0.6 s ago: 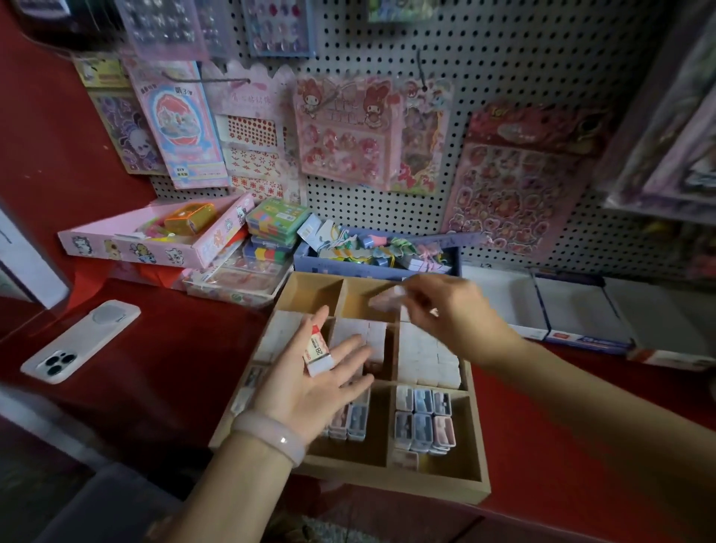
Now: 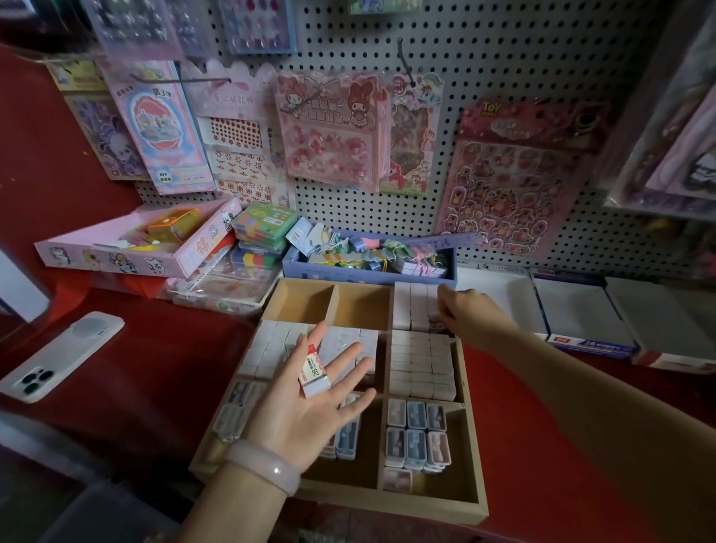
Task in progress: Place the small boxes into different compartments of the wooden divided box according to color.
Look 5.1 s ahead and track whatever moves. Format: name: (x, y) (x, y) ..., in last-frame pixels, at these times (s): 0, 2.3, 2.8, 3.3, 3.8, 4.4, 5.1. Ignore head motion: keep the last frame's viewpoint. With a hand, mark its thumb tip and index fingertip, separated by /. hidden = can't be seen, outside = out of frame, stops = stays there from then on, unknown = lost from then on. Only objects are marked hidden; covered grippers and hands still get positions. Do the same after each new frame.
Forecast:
small red, cream and white eraser box: hidden (154, 536) (154, 536) (151, 531) (168, 528) (43, 520) (302, 489)
small cream and white eraser box: hidden outside outside hidden hidden (36, 542) (290, 502)
left hand: (313, 336)/(336, 317) outside outside (147, 522)/(150, 540) (168, 524)/(174, 541) (26, 524)/(66, 502) (291, 461)/(308, 451)
right hand: (436, 308)/(445, 304) (243, 354)/(258, 352) outside outside outside outside/(15, 519) (299, 497)/(279, 452)

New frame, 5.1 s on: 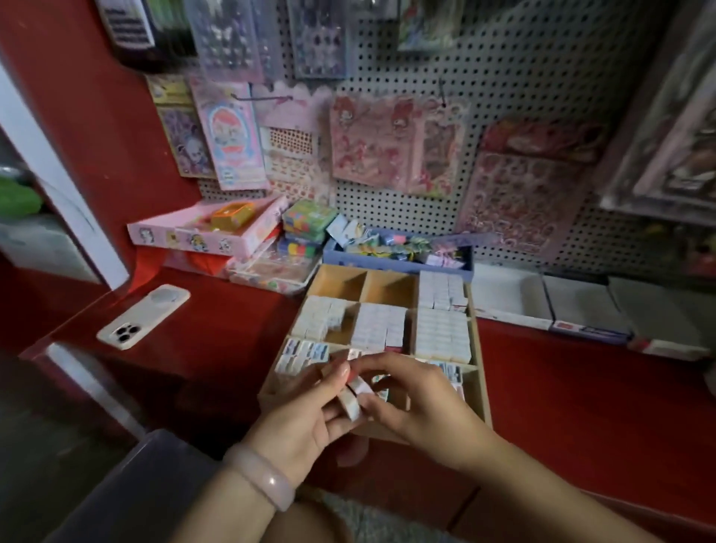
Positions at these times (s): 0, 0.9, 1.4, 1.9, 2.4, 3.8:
small red, cream and white eraser box: (360, 387) (397, 338) (393, 342) (395, 341) hidden hidden
small cream and white eraser box: (348, 403) (328, 403) (324, 413) (346, 409) (418, 375) (464, 317)
left hand: (353, 369)/(364, 365) (335, 376)/(346, 367) (329, 389)/(344, 376) (362, 380)/(368, 375) (411, 353)/(434, 353) (446, 328)/(452, 316)
right hand: (358, 392)/(344, 362) (394, 320)/(394, 318) (400, 367)/(396, 350) (402, 352)/(389, 316) (433, 380)/(417, 363) (488, 315)/(480, 300)

